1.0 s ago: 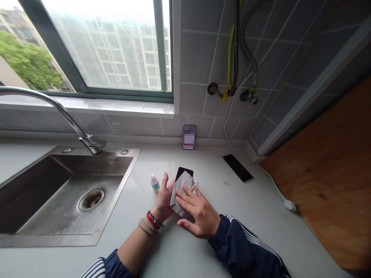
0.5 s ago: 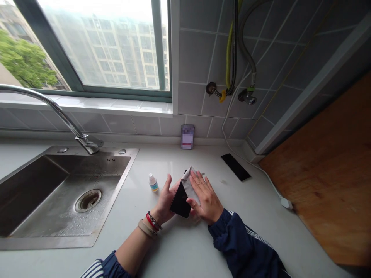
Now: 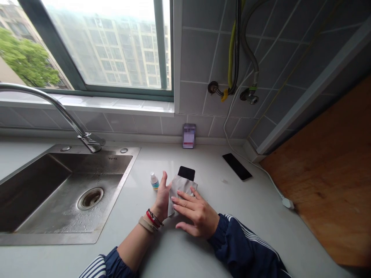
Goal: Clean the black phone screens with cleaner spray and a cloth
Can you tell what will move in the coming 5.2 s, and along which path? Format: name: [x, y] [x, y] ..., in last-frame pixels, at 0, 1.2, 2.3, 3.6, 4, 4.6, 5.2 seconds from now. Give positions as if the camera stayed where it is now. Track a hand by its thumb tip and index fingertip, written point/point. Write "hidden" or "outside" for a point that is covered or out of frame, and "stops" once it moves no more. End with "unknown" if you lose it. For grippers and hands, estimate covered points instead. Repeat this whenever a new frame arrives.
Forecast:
black smartphone with light-colored edges: [184, 185] [185, 197] [184, 197] [185, 198] [184, 198] [184, 191] [183, 189]
light gray cleaning cloth: [181, 195] [191, 180] [189, 180] [192, 182] [192, 181] [200, 185] [196, 186]
left hand: [168, 172]/[189, 176] [174, 177]/[190, 177] [174, 176]/[192, 178] [175, 177]/[190, 175] [175, 178]/[190, 176] [168, 172]/[191, 173] [166, 172]/[188, 171]
right hand: [176, 229]/[172, 206] [181, 201]/[183, 178] [180, 203]/[181, 182] [185, 195]/[188, 176] [183, 199]/[187, 177] [206, 177]/[203, 176] [195, 191]/[193, 178]

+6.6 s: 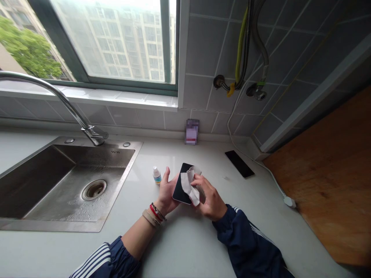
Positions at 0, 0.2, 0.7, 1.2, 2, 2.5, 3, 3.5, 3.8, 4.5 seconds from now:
light gray cleaning cloth: [191, 185] [186, 183] [180, 188] [179, 189] [181, 189] [185, 179] [185, 179] [188, 177] [186, 181] [191, 174]
right hand: [193, 197]/[191, 186] [186, 202]/[185, 180] [180, 206]/[179, 184] [178, 209]/[178, 184] [180, 209]/[177, 186] [183, 198]/[183, 176] [180, 202]/[183, 177] [184, 197]/[185, 175] [184, 196]/[183, 177] [189, 190]/[190, 172]

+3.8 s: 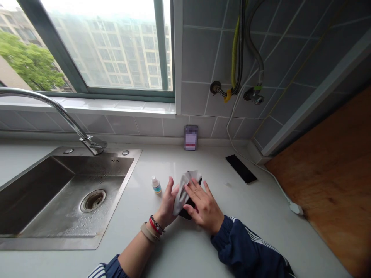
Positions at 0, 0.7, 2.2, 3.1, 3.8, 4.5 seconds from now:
black smartphone with light-colored edges: [189, 198] [190, 198] [184, 190] stops
light gray cleaning cloth: [185, 190] [191, 183] [189, 187] [184, 196] [186, 193] [191, 185]
right hand: [185, 207]/[183, 186] [190, 200]/[190, 181] [188, 202]/[188, 185] [181, 218]/[179, 195] [187, 207]/[184, 189] [193, 198]/[190, 182]

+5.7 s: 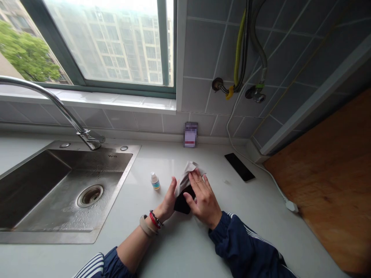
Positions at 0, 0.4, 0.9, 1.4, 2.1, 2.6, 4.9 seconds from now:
black smartphone with light-colored edges: hidden [184, 192] [185, 192] [182, 185] [184, 188] [183, 186] [186, 189]
light gray cleaning cloth: [190, 176] [187, 177] [190, 176] [181, 195] [186, 185] [183, 196] [177, 199]
right hand: [183, 199]/[186, 177] [186, 195]/[187, 175] [185, 196]/[190, 174] [178, 216]/[176, 195] [184, 204]/[184, 183] [188, 212]/[183, 201] [177, 224]/[173, 200]

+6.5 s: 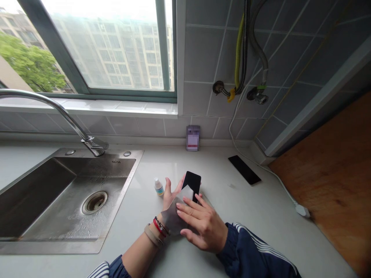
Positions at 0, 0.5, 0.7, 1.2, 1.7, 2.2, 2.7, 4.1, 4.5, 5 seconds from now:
black smartphone with light-colored edges: hidden [193, 201] [192, 199] [190, 191] [193, 198] [192, 198] [185, 188] [187, 191] stops
light gray cleaning cloth: [179, 208] [192, 189] [190, 192] [188, 202] [194, 184] [195, 186] [186, 198] [184, 200] [186, 196] [206, 210]
right hand: [184, 231]/[177, 213] [194, 202]/[195, 181] [191, 207]/[192, 186] [194, 209]/[187, 199] [195, 201]/[202, 179] [189, 211]/[192, 186] [182, 236]/[177, 209] [181, 230]/[176, 211] [192, 218]/[183, 212] [207, 197]/[204, 204]

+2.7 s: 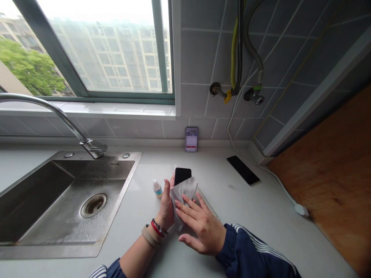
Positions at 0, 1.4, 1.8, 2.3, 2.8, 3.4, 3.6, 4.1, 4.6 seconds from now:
black smartphone with light-colored edges: [183, 189] [185, 191] [185, 194] [185, 193] [184, 191] [187, 191] [189, 191] [195, 192] [202, 187]
light gray cleaning cloth: [184, 198] [182, 200] [184, 197] [204, 211] [204, 212] [202, 214] [201, 214] [203, 212] [210, 220]
left hand: [167, 179]/[178, 172] [168, 178]/[184, 175] [168, 178]/[190, 176] [170, 177]/[189, 174] [171, 177]/[185, 172] [169, 178]/[184, 171] [169, 180]/[186, 172] [179, 188]/[193, 175] [192, 198]/[198, 189]
right hand: [180, 237]/[175, 210] [179, 231]/[174, 212] [190, 218]/[181, 213] [205, 197]/[202, 204] [191, 209]/[197, 210] [189, 214]/[191, 200] [186, 217]/[194, 188] [191, 211]/[195, 191] [198, 199]/[199, 188]

